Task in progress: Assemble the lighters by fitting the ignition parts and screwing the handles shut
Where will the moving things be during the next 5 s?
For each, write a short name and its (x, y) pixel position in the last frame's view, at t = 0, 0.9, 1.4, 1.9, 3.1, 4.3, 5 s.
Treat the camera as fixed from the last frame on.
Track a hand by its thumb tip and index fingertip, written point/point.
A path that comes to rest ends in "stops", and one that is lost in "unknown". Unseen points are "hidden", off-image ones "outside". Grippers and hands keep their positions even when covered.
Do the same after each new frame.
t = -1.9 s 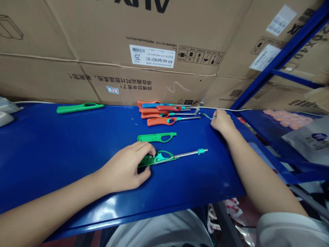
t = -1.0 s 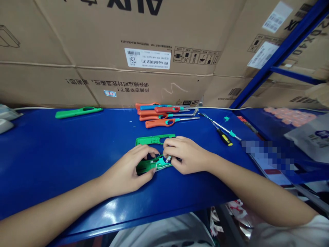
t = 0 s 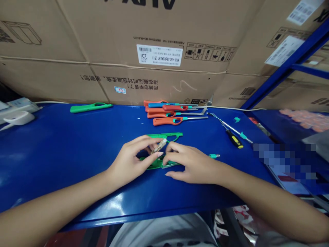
green lighter body with metal nozzle: (159, 163) (166, 159) stops
small piezo igniter: (160, 145) (162, 155) (161, 155) (162, 153) (162, 156) stops
left hand: (161, 153)/(164, 143) (160, 153)/(168, 155) (158, 154)/(164, 156) (161, 152)/(165, 155) (165, 155)/(168, 156) stops
right hand: (168, 172)/(165, 166) (168, 153)/(173, 160) (171, 152)/(176, 157) (170, 155)/(173, 159) (171, 157)/(172, 160) stops

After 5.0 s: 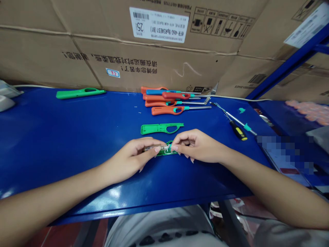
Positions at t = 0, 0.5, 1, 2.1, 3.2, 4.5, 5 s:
left hand: (165, 148)/(168, 148) (165, 150)/(169, 149) (166, 150)/(170, 151) (164, 147)/(169, 146) (157, 152)/(163, 150) (156, 152)/(159, 154) (157, 152)/(163, 145)
right hand: (168, 150)/(173, 152) (169, 150)/(173, 153) (168, 149)/(171, 152) (167, 147)/(170, 147) (174, 153)/(167, 143) (175, 160)/(164, 150) (186, 144)/(183, 142)

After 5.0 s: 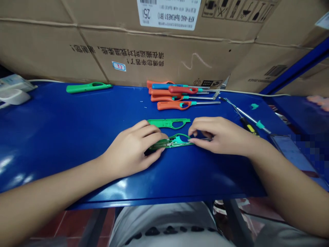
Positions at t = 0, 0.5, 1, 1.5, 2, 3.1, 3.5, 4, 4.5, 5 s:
green lighter body with metal nozzle: (174, 143) (175, 141) (177, 142) (176, 143) (175, 144) (173, 144) (173, 145) (173, 143) (173, 138) (176, 127)
green handle cover half: (168, 123) (168, 123) (171, 124) (171, 129) (173, 140) (172, 141) (171, 141) (172, 140) (171, 135) (175, 125)
left hand: (163, 147)/(169, 140) (164, 151)/(179, 146) (163, 148)/(173, 140) (160, 136)/(167, 124) (166, 149)/(170, 138) (163, 148)/(169, 141) (163, 150)/(167, 141) (164, 148)/(167, 140) (164, 143)/(167, 139) (162, 136)/(164, 127)
right hand: (193, 140)/(190, 138) (190, 141)/(188, 145) (192, 128)/(186, 127) (188, 129)/(183, 122) (184, 146)/(181, 135) (182, 147)/(182, 138) (180, 148)/(181, 138) (183, 145)/(180, 141) (186, 141)/(183, 137) (192, 131)/(190, 127)

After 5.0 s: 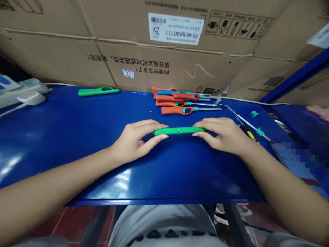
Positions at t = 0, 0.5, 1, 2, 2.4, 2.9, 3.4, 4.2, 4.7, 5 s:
green lighter body with metal nozzle: (179, 131) (177, 131) (176, 146) (173, 122) (174, 126) (175, 127) (173, 136) (173, 139) (172, 138) (170, 140)
green handle cover half: (178, 129) (176, 127) (174, 144) (171, 121) (172, 124) (173, 125) (170, 134) (170, 137) (168, 137) (166, 138)
left hand: (166, 138)/(168, 130) (164, 130)/(164, 130) (174, 153)/(177, 147) (162, 128)/(164, 126) (163, 130)/(166, 128) (164, 131)/(166, 129) (167, 140)/(164, 144) (166, 145)/(167, 143) (165, 146)/(169, 138) (165, 146)/(162, 146)
right hand: (194, 135)/(192, 131) (196, 133)/(193, 129) (185, 151)/(179, 145) (205, 125)/(204, 115) (200, 125)/(198, 125) (198, 127)/(195, 127) (193, 137)/(193, 139) (191, 140)/(192, 145) (194, 140)/(190, 137) (189, 145)/(190, 146)

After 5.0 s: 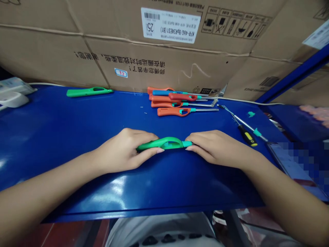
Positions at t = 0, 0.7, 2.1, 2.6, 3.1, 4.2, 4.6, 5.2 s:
green lighter body with metal nozzle: (167, 143) (168, 149) (173, 139) (173, 139) (169, 140) (168, 141) (174, 142) (177, 141)
black and yellow screwdriver: (246, 134) (246, 134) (247, 134) (233, 110) (159, 104) (164, 106) (183, 92) (185, 93)
left hand: (162, 151)/(158, 151) (168, 153)/(154, 165) (159, 144)/(160, 136) (159, 146)/(160, 138) (161, 146)/(162, 138) (160, 148)/(163, 138) (165, 153)/(167, 137) (161, 139)/(161, 134)
right hand: (187, 149)/(188, 149) (185, 150)/(187, 153) (240, 129)/(243, 128) (230, 116)/(230, 118) (159, 112)/(162, 100) (160, 107)/(169, 104) (179, 88)/(196, 80) (184, 88)/(197, 76)

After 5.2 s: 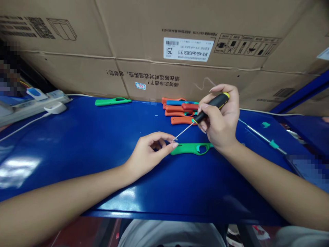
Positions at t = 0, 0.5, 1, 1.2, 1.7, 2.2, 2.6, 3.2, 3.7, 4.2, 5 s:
black and yellow screwdriver: (207, 110) (207, 111) (205, 112) (200, 112) (193, 118) (195, 112) (189, 117) (188, 120) (184, 124) (186, 125) (185, 128)
left hand: (177, 146)/(176, 141) (177, 145)/(175, 147) (177, 147)/(175, 148) (177, 149)/(176, 151) (179, 152)/(178, 154) (181, 158)/(180, 146) (175, 155)/(179, 145) (175, 155)/(179, 145) (176, 155)/(179, 146) (176, 156)/(180, 145) (177, 155)/(182, 145)
right hand: (201, 102)/(212, 92) (201, 103)/(212, 92) (197, 105)/(209, 94) (194, 109)/(199, 99) (192, 123)/(194, 105) (196, 112)/(190, 91) (188, 120)/(186, 101) (186, 124)/(184, 104) (180, 132)/(178, 108) (185, 129)/(175, 111) (192, 124)/(175, 115)

